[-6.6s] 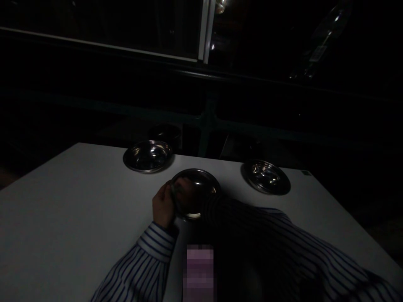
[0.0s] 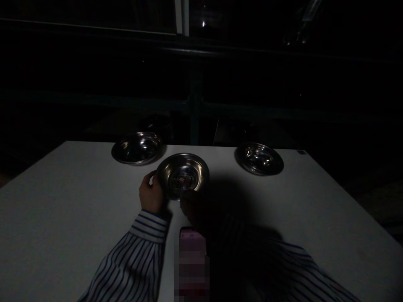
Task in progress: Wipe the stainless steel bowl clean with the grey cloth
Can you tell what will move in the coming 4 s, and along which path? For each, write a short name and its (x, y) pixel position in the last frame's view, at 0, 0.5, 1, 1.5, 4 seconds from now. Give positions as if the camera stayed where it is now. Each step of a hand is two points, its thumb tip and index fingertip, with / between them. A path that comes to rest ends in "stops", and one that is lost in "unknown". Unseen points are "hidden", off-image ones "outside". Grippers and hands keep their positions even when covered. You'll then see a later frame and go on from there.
grey cloth: hidden (192, 197) (205, 188) hidden hidden
left hand: (157, 176)/(158, 172) (157, 175)/(158, 172) (159, 173)/(161, 170) (160, 172)/(162, 170) (164, 171)/(169, 168)

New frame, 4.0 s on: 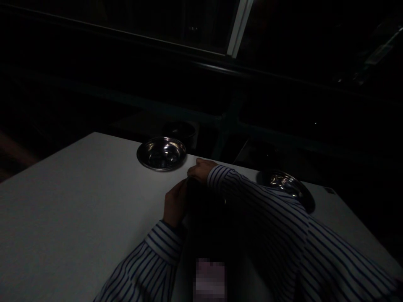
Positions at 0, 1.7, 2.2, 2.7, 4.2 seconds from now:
stainless steel bowl: (205, 200) (210, 201) (214, 202) (214, 209) (229, 216)
left hand: (189, 183)/(191, 180) (180, 184)/(189, 184) (186, 188)/(191, 184) (186, 186)/(188, 179) (195, 182)/(189, 175)

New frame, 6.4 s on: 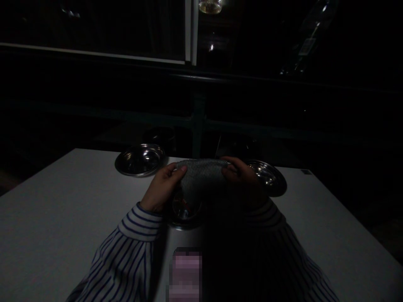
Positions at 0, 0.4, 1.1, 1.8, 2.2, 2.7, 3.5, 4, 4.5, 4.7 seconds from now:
grey cloth: (203, 178) (200, 180) (202, 177) (203, 176) (205, 176) (195, 180) (199, 175) (230, 168) (238, 161) (234, 163)
left hand: (189, 167)/(191, 169) (184, 162)/(186, 163) (185, 163)/(187, 164) (185, 164)/(187, 165) (185, 167)/(185, 167) (181, 163)/(180, 167) (195, 170)/(195, 167) (201, 175)/(196, 167) (219, 200)/(224, 192) (214, 193)/(219, 193)

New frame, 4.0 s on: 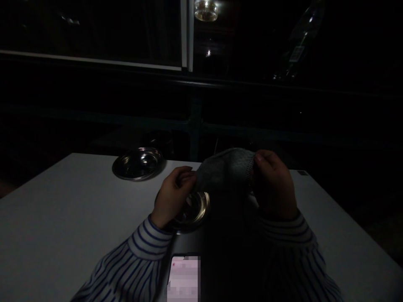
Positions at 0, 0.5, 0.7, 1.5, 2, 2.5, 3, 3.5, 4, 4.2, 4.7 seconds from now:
grey cloth: (225, 170) (233, 164) (229, 166) (199, 186) (203, 189) (204, 200) (207, 187) (207, 187) (199, 175) (198, 171) (206, 191)
left hand: (198, 178)/(193, 170) (215, 203)/(221, 194) (211, 195)/(215, 195) (199, 176)/(200, 185) (200, 177)/(203, 178) (172, 164)/(168, 158) (171, 172)/(171, 164) (168, 167)/(167, 172) (194, 171)/(193, 178) (191, 170)/(191, 169) (200, 189)/(205, 182)
right hand: (255, 155)/(254, 158) (257, 158)/(254, 158) (254, 162)/(252, 158) (211, 190)/(208, 192) (216, 181)/(213, 184) (243, 168)/(235, 159) (249, 167)/(245, 161) (249, 167)/(248, 168) (206, 184)/(201, 178) (192, 207)/(184, 193) (218, 175)/(213, 176)

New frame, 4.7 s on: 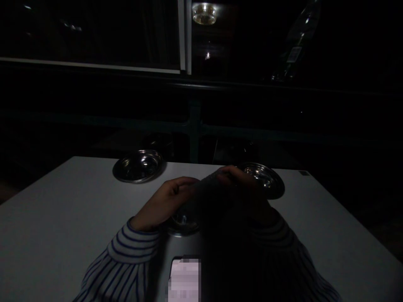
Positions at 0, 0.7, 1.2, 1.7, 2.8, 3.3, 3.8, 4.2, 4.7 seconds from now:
stainless steel bowl: (184, 212) (184, 212) (184, 212) (185, 208) (187, 200) (193, 196) (195, 186) (195, 186) (199, 190)
grey cloth: (206, 193) (204, 176) (220, 173) (234, 188) (233, 193) (206, 183) (204, 182) (210, 184) (212, 185)
left hand: (200, 191)/(205, 184) (189, 171)/(205, 173) (190, 175)/(191, 169) (204, 226)/(205, 221) (187, 192)/(192, 195) (192, 178)/(194, 181) (194, 174)/(200, 178) (192, 174)/(200, 175) (193, 175)/(200, 182)
right hand: (218, 176)/(213, 177) (199, 189)/(197, 165) (233, 168)/(226, 154) (244, 185)/(237, 170) (243, 188)/(235, 175) (211, 195)/(204, 177) (201, 203)/(196, 184) (199, 210)/(190, 193) (199, 212)/(189, 198)

